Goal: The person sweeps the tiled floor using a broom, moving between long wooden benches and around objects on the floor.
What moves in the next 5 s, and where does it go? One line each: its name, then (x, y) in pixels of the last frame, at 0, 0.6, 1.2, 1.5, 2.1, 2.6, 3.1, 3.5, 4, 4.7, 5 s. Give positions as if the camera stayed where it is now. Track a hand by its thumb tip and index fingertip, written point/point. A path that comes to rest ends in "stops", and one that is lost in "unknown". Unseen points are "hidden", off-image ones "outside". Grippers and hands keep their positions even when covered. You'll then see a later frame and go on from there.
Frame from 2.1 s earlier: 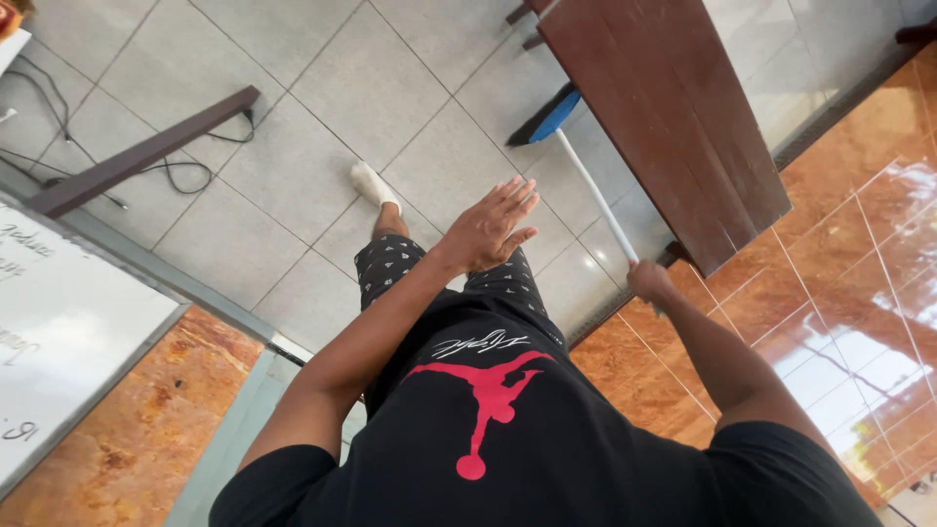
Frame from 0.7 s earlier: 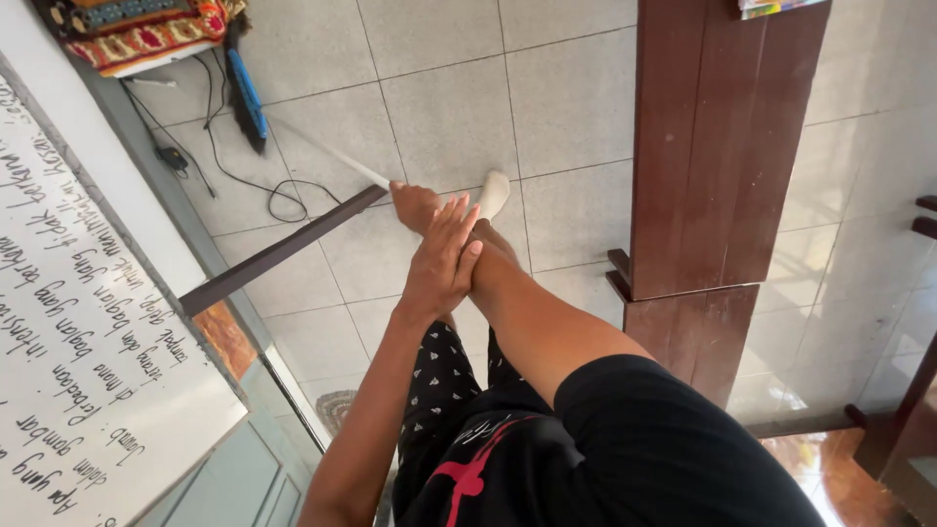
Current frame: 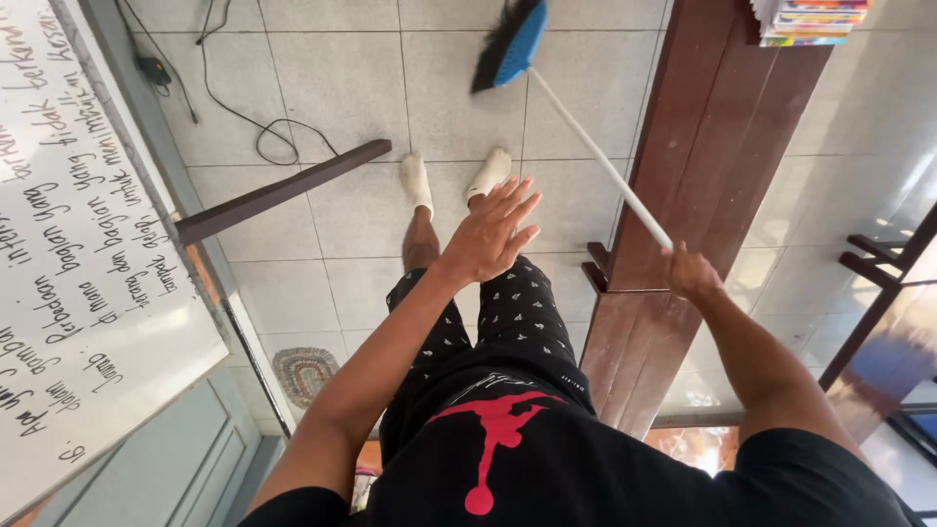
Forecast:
blue broom with white handle: (583, 135) (292, 130) (515, 93) (533, 107) (557, 142) (600, 71) outside outside (630, 151) outside outside
left hand: (534, 228)/(536, 192) (450, 213)/(433, 174) (439, 225)/(433, 184) (453, 224)/(448, 184) (554, 236)/(550, 193) (668, 248)/(681, 201) outside outside outside outside outside
right hand: (662, 254)/(673, 244) (399, 153)/(397, 145) (633, 142)/(652, 139) (639, 195)/(658, 188) (623, 239)/(633, 239) (623, 227)/(629, 226) outside outside (586, 224)/(587, 242) outside outside

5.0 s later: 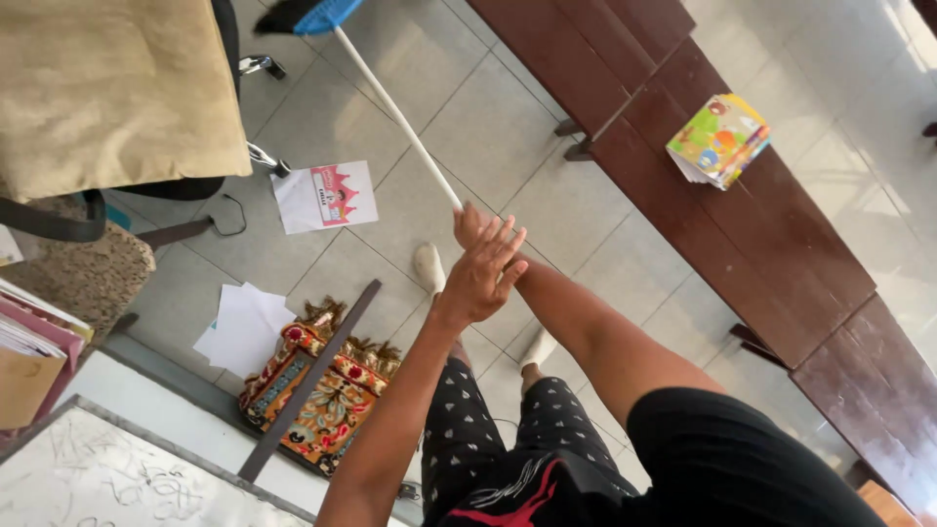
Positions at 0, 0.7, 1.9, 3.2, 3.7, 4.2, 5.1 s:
blue broom with white handle: (388, 104) (499, 191) (684, 359) (672, 371) (882, 403) outside outside
left hand: (523, 266)/(522, 231) (467, 214)/(470, 187) (784, 450)/(792, 424) (821, 411)/(828, 403) outside outside outside
right hand: (454, 209)/(466, 196) (558, 298)/(562, 292) (691, 446)/(692, 455) (612, 448)/(596, 451) (835, 472)/(828, 462) outside outside

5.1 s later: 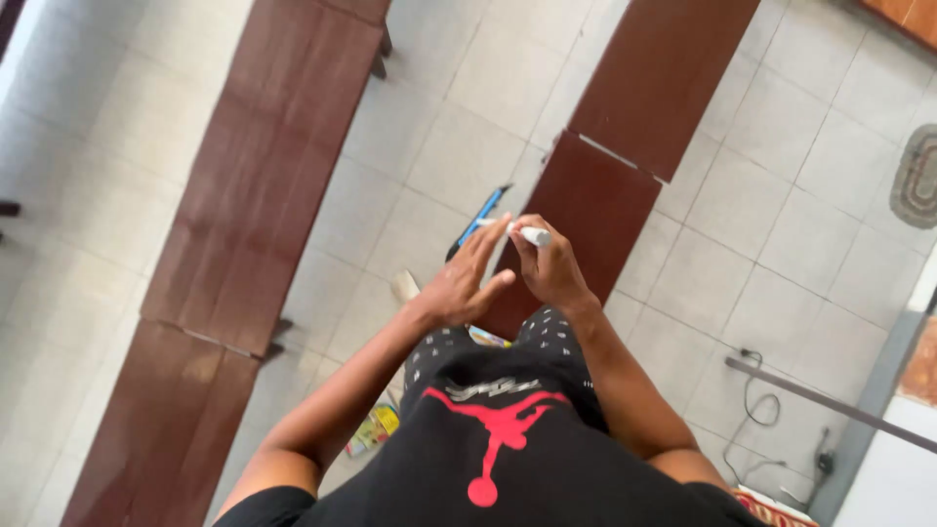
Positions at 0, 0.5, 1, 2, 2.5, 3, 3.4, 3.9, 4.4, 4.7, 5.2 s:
blue broom with white handle: (498, 224) (434, 135) (433, 160) (480, 226) (387, 159) (390, 299) (406, 249) (395, 244) (356, 370) (384, 283) (411, 8)
left hand: (512, 272)/(509, 215) (422, 156)/(424, 130) (374, 138)/(373, 126) (355, 175)/(370, 166) (340, 153)/(355, 139) (323, 193)/(344, 179) (320, 208)/(341, 197) (316, 243)/(338, 231) (295, 254)/(321, 241) (312, 180)/(337, 167) outside
right hand: (513, 228)/(516, 224) (428, 168)/(428, 143) (416, 186)/(412, 189) (437, 220)/(453, 233) (342, 173)/(360, 187) (348, 289)/(350, 299) (368, 228)/(377, 246) (352, 270)/(352, 272) (314, 397)/(314, 401) (356, 276)/(354, 275) (380, 39)/(381, 49)

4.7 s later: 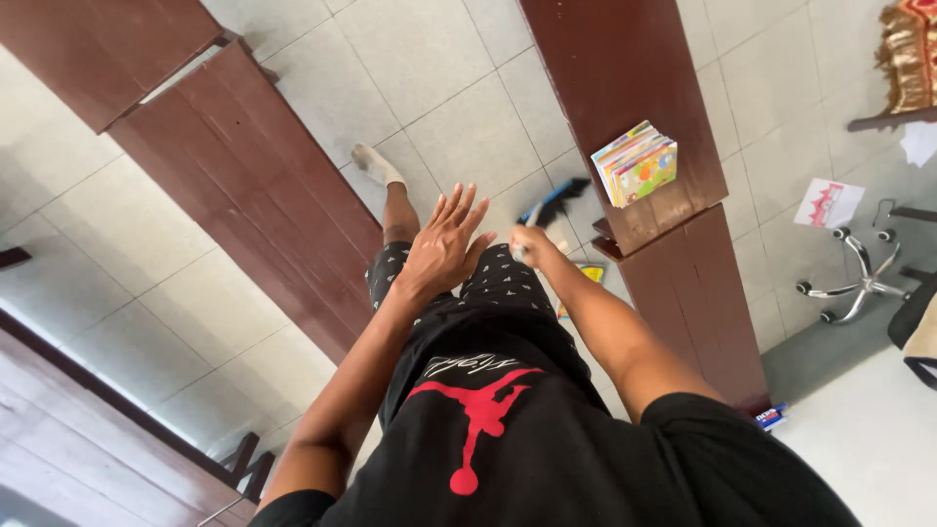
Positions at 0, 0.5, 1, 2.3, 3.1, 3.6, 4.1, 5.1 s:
blue broom with white handle: (533, 218) outside outside outside outside outside outside outside
left hand: (489, 237)/(482, 203) (295, 41)/outside outside outside outside outside outside outside
right hand: (509, 239)/(508, 240) (290, 52)/(301, 58) (443, 59)/(445, 58) outside outside outside outside outside

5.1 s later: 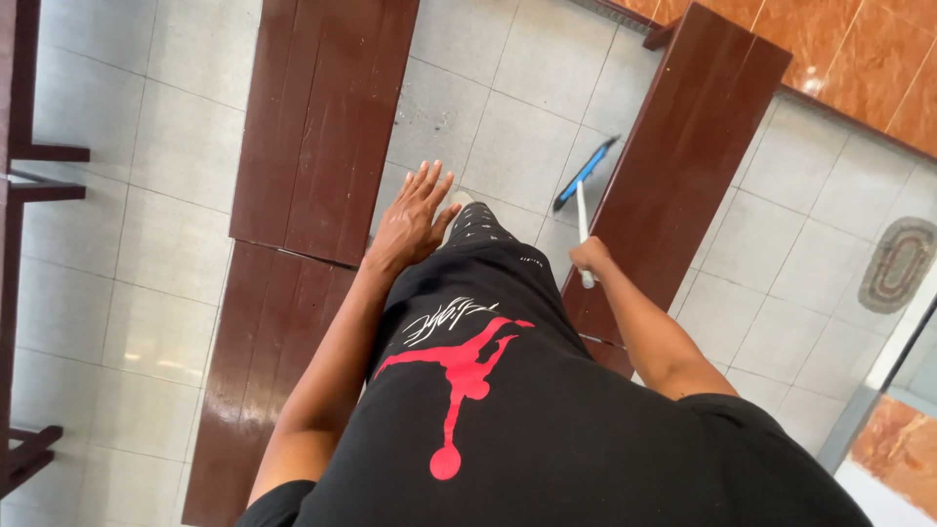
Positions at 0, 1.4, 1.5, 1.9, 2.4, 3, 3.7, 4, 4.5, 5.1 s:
blue broom with white handle: (581, 209) (544, 119) (503, 108) (479, 97) (545, 219) (394, 228) (365, 316) (209, 484) outside outside
left hand: (458, 205)/(450, 173) (535, 178)/(527, 151) (527, 178)/(518, 151) (508, 189)/(498, 162) (454, 305)/(448, 276) (379, 360)/(367, 333) (389, 378)/(361, 348) (290, 486)/(246, 480) outside outside
right hand: (579, 251)/(580, 252) (519, 177)/(532, 170) (489, 164)/(499, 158) (512, 162)/(509, 159) (574, 282)/(576, 268) (420, 256)/(418, 258) (397, 313)/(397, 316) (256, 466)/(261, 466) outside outside

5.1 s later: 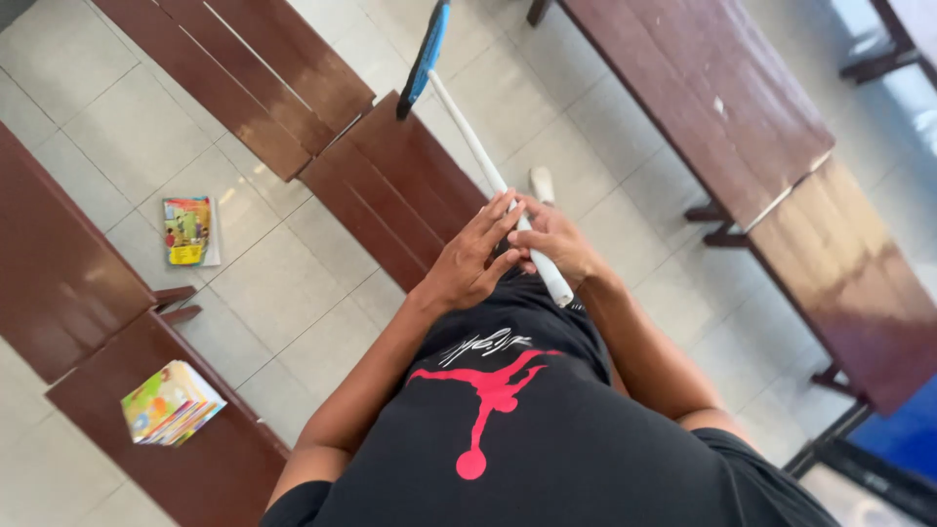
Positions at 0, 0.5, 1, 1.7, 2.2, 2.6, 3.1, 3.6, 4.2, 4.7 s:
blue broom with white handle: (468, 136) outside outside outside outside outside outside outside outside outside
left hand: (520, 253)/(521, 205) outside outside outside outside outside outside outside outside outside
right hand: (512, 234)/(499, 197) (620, 25)/outside outside outside outside outside outside outside outside outside

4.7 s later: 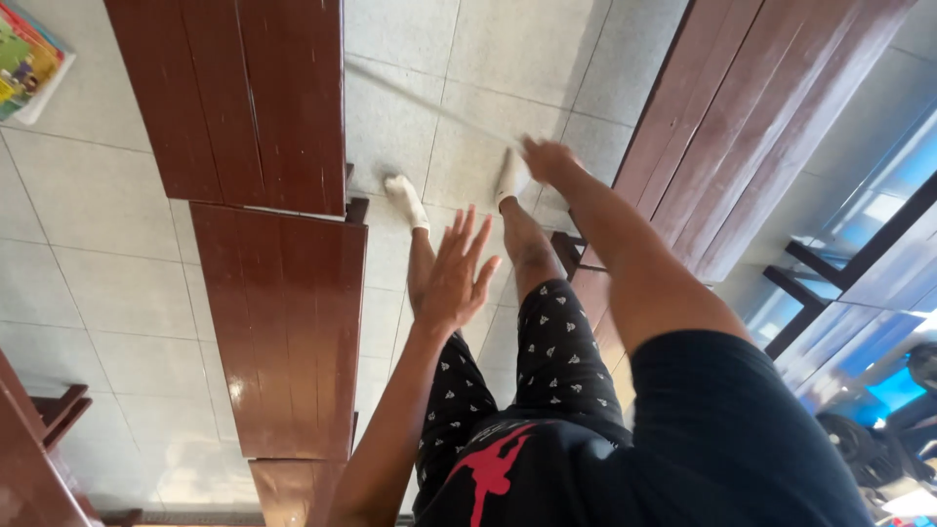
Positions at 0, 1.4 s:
blue broom with white handle: (414, 100) (605, 196)
left hand: (498, 256)/(489, 211) (702, 234)/(718, 157)
right hand: (528, 158)/(532, 140) (631, 306)/(636, 304)

